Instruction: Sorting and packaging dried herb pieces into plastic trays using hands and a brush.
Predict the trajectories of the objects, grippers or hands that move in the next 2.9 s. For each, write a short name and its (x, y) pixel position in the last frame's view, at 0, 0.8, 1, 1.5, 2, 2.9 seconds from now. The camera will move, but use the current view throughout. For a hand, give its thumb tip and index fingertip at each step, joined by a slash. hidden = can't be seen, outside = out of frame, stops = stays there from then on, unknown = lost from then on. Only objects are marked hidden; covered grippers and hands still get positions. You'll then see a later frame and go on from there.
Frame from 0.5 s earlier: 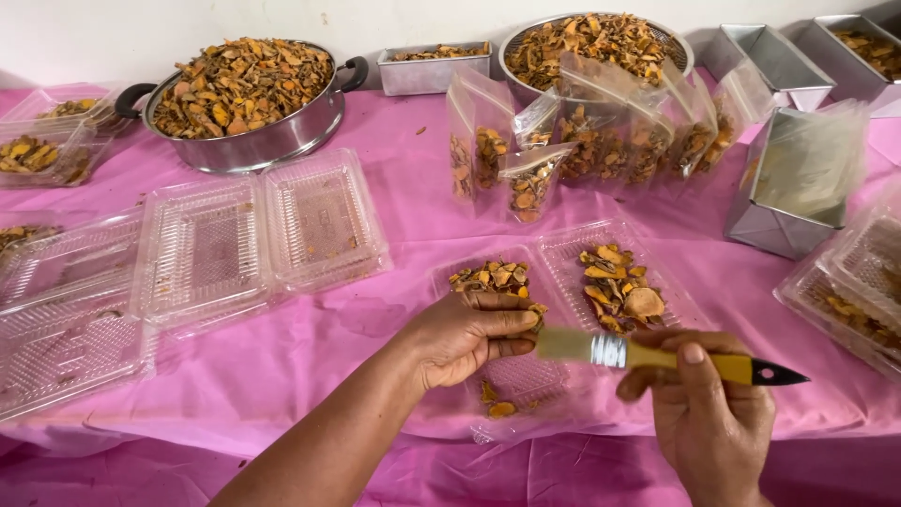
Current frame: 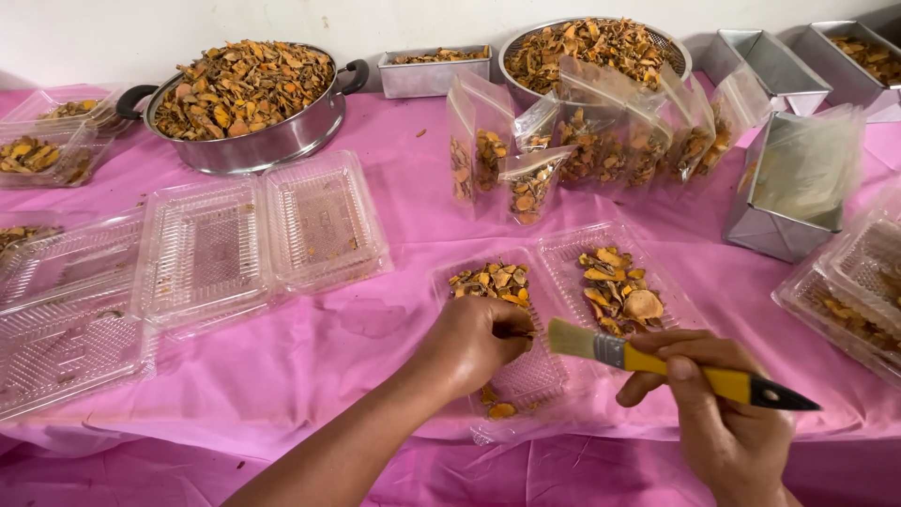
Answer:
yellow-handled paintbrush: (680, 369) (707, 358) (719, 368) (716, 379) (611, 416) (599, 361)
small dried herb piece: (524, 295) (507, 264) hidden hidden hidden hidden
left hand: (529, 349)/(540, 329) (509, 272)/(508, 261) (487, 274)/(499, 259) (483, 321)/(487, 341) (498, 407)/(501, 410) (525, 397)/(533, 406)
right hand: (674, 366)/(657, 356) (710, 350)/(693, 343) (718, 362)/(703, 354) (717, 379)/(709, 370) (594, 434)/(587, 412) (593, 386)/(580, 381)

